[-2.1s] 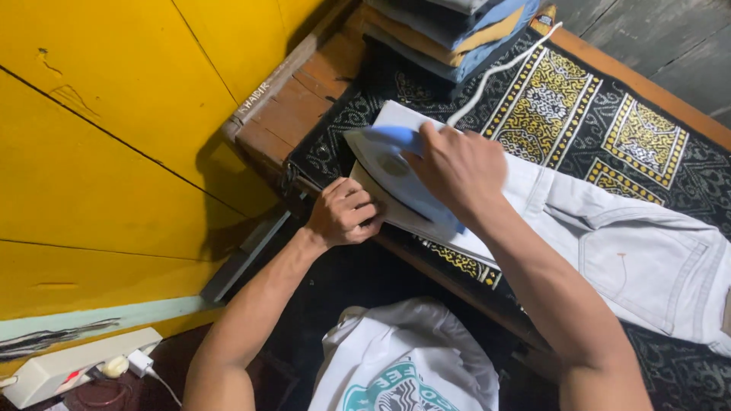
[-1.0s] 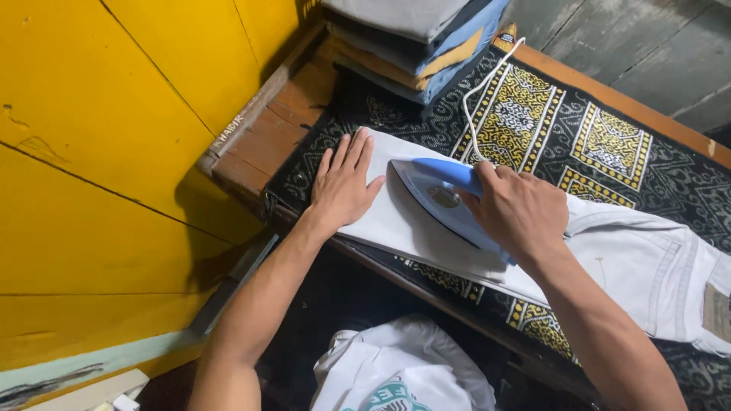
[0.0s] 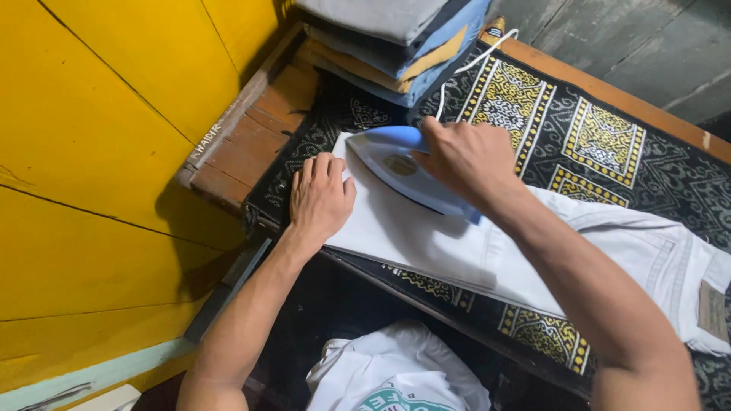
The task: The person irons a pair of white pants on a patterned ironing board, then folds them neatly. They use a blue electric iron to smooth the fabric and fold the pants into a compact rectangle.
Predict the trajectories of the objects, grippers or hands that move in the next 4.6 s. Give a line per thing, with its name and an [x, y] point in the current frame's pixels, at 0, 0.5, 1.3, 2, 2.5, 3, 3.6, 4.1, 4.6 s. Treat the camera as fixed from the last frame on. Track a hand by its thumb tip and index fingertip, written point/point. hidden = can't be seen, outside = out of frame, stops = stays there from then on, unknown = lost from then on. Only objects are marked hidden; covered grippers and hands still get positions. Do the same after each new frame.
blue electric iron: [413, 171] [452, 191] [390, 159] [450, 187] [374, 146] [449, 187] [363, 152] [443, 217] [340, 190]
white pants: [520, 245] [519, 257] [513, 251] [518, 251] [502, 246] [519, 251] [506, 246] [523, 257] [514, 238]
left hand: [348, 184]/[340, 172] [358, 182]/[345, 153] [341, 176]/[338, 172] [346, 179]/[338, 164] [341, 175]/[333, 166] [340, 176]/[333, 167] [327, 178]/[322, 169] [330, 205]/[328, 202] [323, 216]/[317, 222]
right hand: [423, 156]/[439, 142] [471, 184]/[485, 161] [392, 149]/[411, 128] [465, 182]/[483, 162] [377, 135]/[396, 112] [464, 181]/[484, 162] [364, 139]/[381, 116] [457, 210]/[473, 188] [336, 175]/[358, 150]

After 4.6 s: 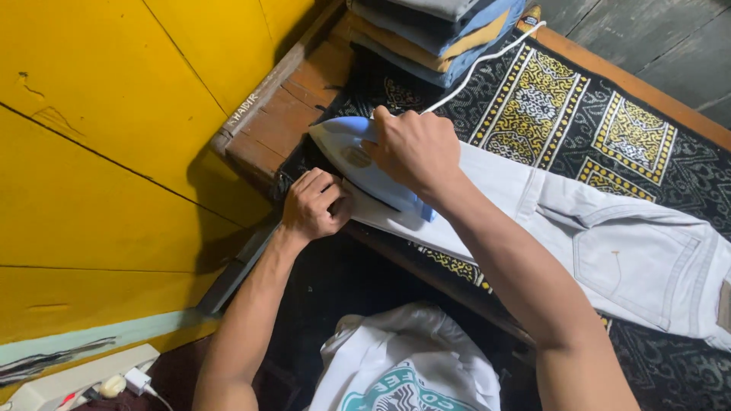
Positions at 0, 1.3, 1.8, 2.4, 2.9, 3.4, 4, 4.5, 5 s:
blue electric iron: [370, 167] [581, 66] [590, 81] [593, 86] stops
white pants: [537, 228] [531, 225] [531, 225] [532, 235] [550, 250] [582, 269] [657, 271] [610, 279] [620, 277]
left hand: [350, 193]/[344, 198] [392, 123]/[366, 123] [399, 122]/[366, 125] [385, 129]/[368, 125] [469, 130]/[463, 93] [504, 125]/[505, 106] [598, 190]/[568, 199] [608, 214]/[582, 202] [623, 210]/[589, 204]
right hand: [367, 152]/[390, 129] [594, 93]/[609, 83] [586, 99]/[582, 100] [478, 213]/[500, 177] [502, 175]/[506, 134] [595, 219]/[586, 161] outside [730, 296]/[730, 288] outside

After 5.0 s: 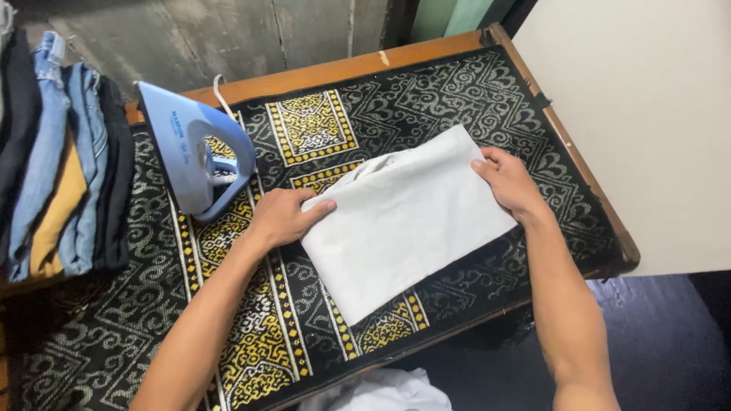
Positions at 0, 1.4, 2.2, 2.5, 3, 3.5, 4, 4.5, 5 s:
white pants: [405, 219] [401, 222] [397, 216] [385, 219] [392, 212] [399, 215] [398, 212] [399, 206] [366, 239]
left hand: [332, 204]/[318, 212] [379, 178]/[365, 186] [341, 174]/[329, 191] [369, 185]/[377, 165] [379, 189]/[372, 155] [387, 170]/[364, 174] [378, 170]/[366, 165] [376, 167]/[367, 165] [322, 247]/[313, 237]
right hand: [470, 164]/[468, 155] [442, 132]/[451, 132] [442, 117]/[453, 128] [419, 134]/[424, 108] [432, 159]/[450, 128] [458, 178]/[475, 167] [464, 173]/[476, 157] [468, 164]/[477, 146] [366, 152]/[365, 132]

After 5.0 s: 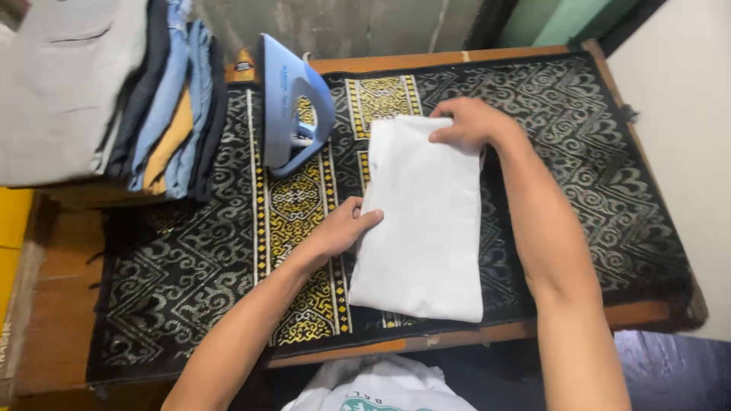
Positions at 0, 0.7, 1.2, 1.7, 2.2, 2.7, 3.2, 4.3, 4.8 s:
white pants: [420, 217] [419, 222] [421, 216] [343, 262] [330, 261] [340, 270] [340, 270] [339, 276] [344, 271]
left hand: [383, 214]/[371, 208] [407, 147]/[380, 143] [366, 172]/[344, 156] [253, 313]/[260, 305] [312, 335]/[300, 310] [301, 322]/[299, 318] [305, 342]/[300, 324] [260, 360]/[259, 336] [254, 332]/[257, 325]
right hand: [430, 137]/[430, 120] [457, 207]/[478, 187] [462, 207]/[452, 163] [325, 225]/[305, 201] [353, 330]/[335, 287] [356, 322]/[342, 299] [351, 328]/[336, 315] [354, 325]/[334, 317] [357, 326]/[335, 322]

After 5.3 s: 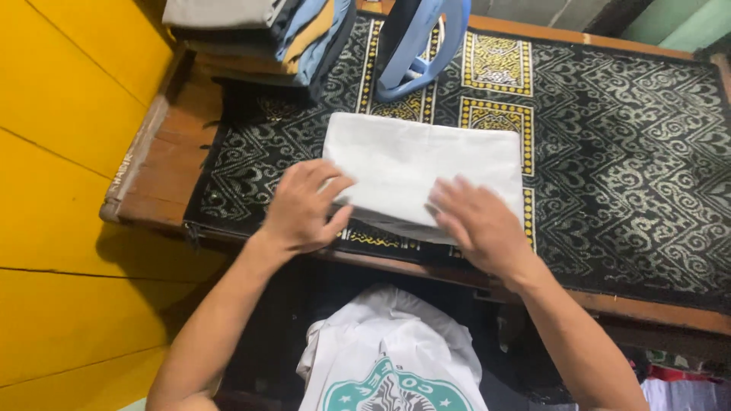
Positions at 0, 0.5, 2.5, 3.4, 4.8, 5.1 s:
white pants: [423, 177] [423, 177] [423, 177] [423, 184] [419, 161] [419, 161]
left hand: [351, 207]/[352, 182] [404, 184]/[389, 149] [360, 151]/[340, 118] [363, 138]/[338, 137] [381, 136]/[363, 105] [399, 166]/[398, 138]
right hand: [441, 220]/[427, 195] [456, 189]/[473, 161] unknown

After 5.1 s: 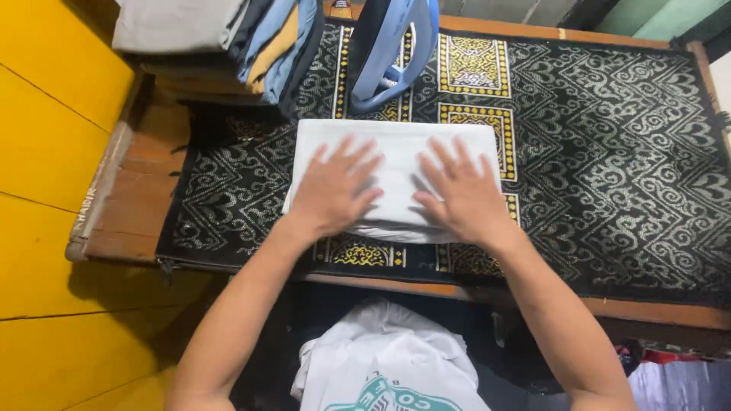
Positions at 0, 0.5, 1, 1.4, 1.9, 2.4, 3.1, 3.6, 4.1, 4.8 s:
white pants: [397, 178] [397, 178] [392, 193] [396, 193] [403, 191] [401, 192] [397, 192] [398, 185] stops
left hand: [377, 189]/[375, 157] [323, 238]/[318, 209] [299, 237]/[293, 214] [299, 213]/[295, 188] [328, 201]/[314, 170] [304, 207]/[302, 200] [318, 212]/[311, 203] [301, 223]/[299, 200] [293, 211]/[286, 205] [304, 213]/[311, 205]
right hand: [420, 195]/[425, 157] [427, 241]/[420, 206] [329, 231]/[324, 215] [340, 202]/[335, 190] [356, 177]/[347, 166] [351, 200]/[339, 190] [357, 215]/[349, 203] [358, 213]/[352, 204] [379, 222]/[368, 214] [498, 239]/[487, 222]

